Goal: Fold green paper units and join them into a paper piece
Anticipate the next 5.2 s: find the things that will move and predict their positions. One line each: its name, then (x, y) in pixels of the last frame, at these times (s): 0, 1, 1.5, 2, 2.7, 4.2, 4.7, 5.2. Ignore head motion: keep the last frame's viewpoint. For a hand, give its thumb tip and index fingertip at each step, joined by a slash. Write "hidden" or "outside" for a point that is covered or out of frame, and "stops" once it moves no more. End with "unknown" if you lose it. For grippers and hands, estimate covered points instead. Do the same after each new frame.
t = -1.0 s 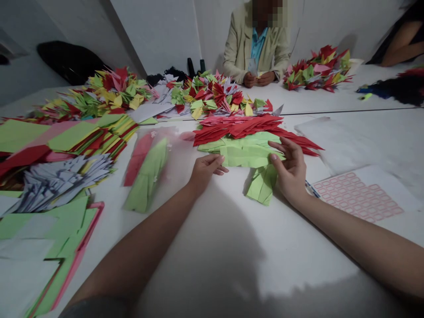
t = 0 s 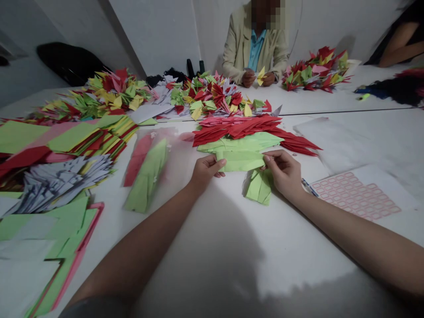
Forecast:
long folded green paper piece: (240, 161) (235, 162) (227, 155) (231, 157) (238, 172) (233, 162) (233, 161) (238, 175)
small stack of folded green paper units: (260, 185) (260, 185) (273, 174) (279, 171) (285, 163) stops
left hand: (228, 162)/(224, 167) (226, 161)/(228, 162) (220, 157)/(221, 155) (225, 159)/(224, 157) (230, 161)/(231, 175) (226, 161)/(225, 157) (226, 161)/(226, 157) (238, 175)/(234, 174)
right hand: (266, 159)/(264, 157) (272, 161)/(264, 158) (294, 147)/(285, 153) (296, 144)/(290, 141) (247, 187)/(248, 163) (268, 164)/(261, 165) (270, 164)/(264, 166) (245, 190)/(245, 165)

